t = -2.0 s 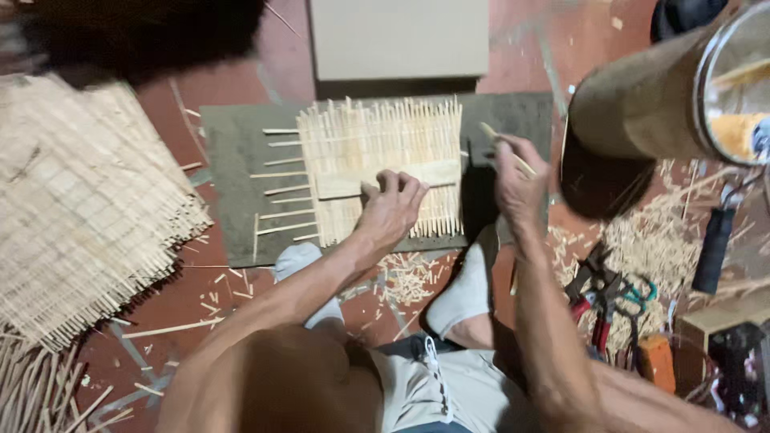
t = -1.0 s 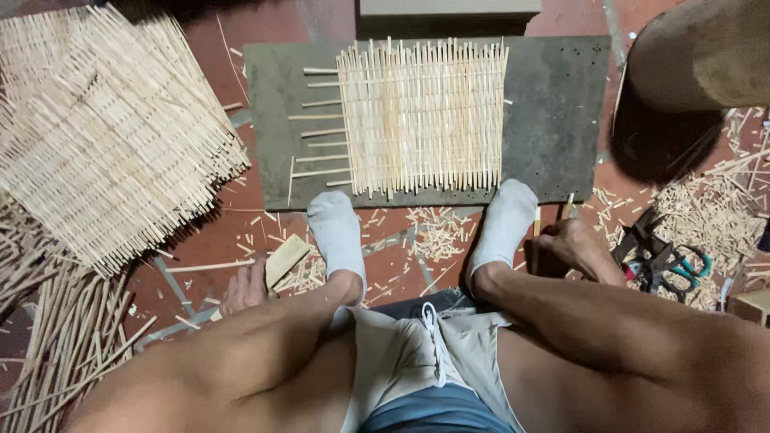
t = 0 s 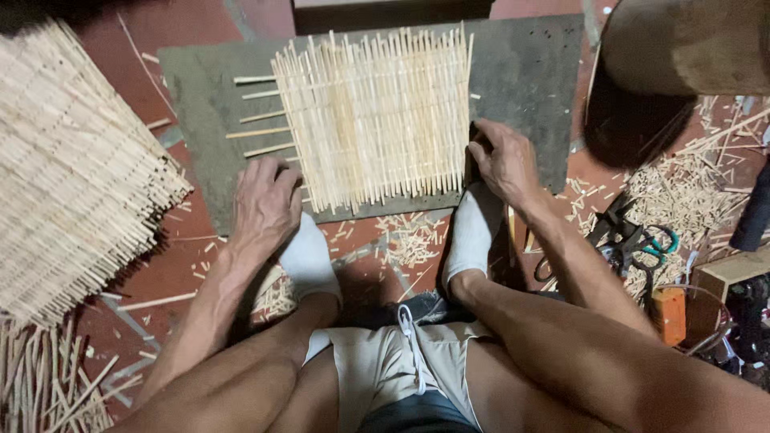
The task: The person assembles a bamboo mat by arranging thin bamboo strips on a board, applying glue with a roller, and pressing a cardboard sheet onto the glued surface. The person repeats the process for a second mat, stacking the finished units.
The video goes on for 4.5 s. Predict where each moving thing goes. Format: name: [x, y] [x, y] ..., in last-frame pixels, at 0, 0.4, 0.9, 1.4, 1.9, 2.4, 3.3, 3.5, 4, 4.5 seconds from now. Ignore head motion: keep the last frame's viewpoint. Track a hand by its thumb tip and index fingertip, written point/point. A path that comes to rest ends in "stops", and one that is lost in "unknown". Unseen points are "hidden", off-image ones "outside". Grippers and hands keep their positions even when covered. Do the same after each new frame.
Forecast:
paint roller with black handle: [758, 186] [758, 186] [758, 186] outside outside outside outside outside outside outside
left hand: [302, 190]/[300, 169] [328, 195]/[313, 148] [320, 186]/[303, 136] [325, 223]/[321, 224] [328, 231]/[320, 229] [317, 221]/[310, 219] [322, 217]/[313, 216] [321, 214]/[314, 213] [321, 214]/[312, 214] [333, 221]/[324, 221]
right hand: [471, 142]/[474, 122] [476, 150]/[482, 137] [496, 156]/[503, 142] [711, 178]/[768, 167] outside outside outside outside outside outside

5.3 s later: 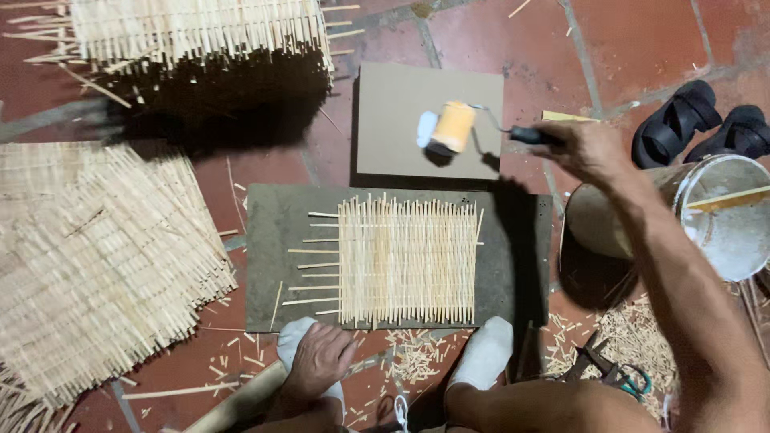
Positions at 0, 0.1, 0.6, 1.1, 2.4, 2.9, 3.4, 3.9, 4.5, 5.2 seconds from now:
paint roller with black handle: [496, 127] [517, 131] [522, 99] [440, 76] [489, 75] [519, 117] [517, 146] [476, 143] [438, 128] [393, 174]
left hand: [354, 345]/[345, 346] [354, 343]/[346, 346] [358, 349]/[343, 355] [353, 355]/[339, 363] [354, 346]/[342, 351] [355, 348]/[343, 354] [352, 351]/[337, 357] [352, 345]/[340, 353] [355, 344]/[343, 350] [358, 340]/[347, 347]
right hand: [531, 155]/[535, 131] [557, 149]/[557, 122] [563, 107]/[559, 86] [488, 81]/[485, 68] [530, 92]/[528, 69] [550, 153]/[555, 140] [516, 187]/[525, 178] [481, 177]/[487, 176] [439, 164]/[439, 165] [387, 211]/[394, 195]

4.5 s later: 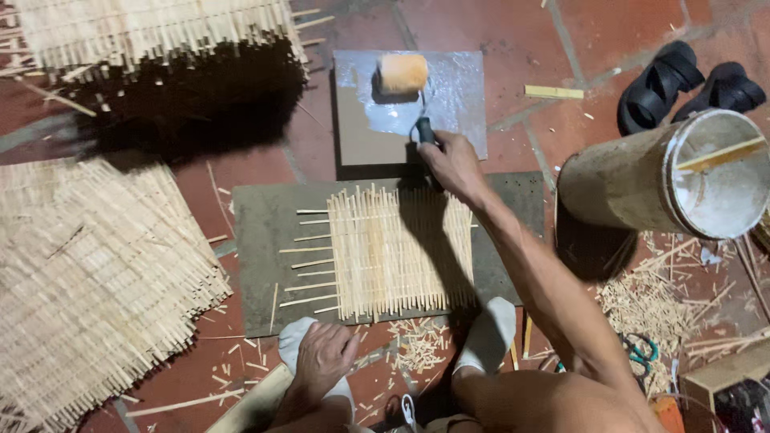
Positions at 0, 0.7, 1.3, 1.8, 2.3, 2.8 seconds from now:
paint roller with black handle: [420, 111] [379, 162] [391, 175] [475, 133] [391, 133] [450, 128]
left hand: [356, 338]/[345, 344] [359, 333]/[348, 341] [362, 334]/[350, 343] [358, 334]/[347, 342] [336, 262]/[333, 265] [296, 179]/[293, 171]
right hand: [425, 147]/[425, 149] [376, 199]/[382, 183] [394, 213]/[403, 195] [528, 140]/[520, 127] [433, 138]/[429, 122] [473, 131]/[480, 122]

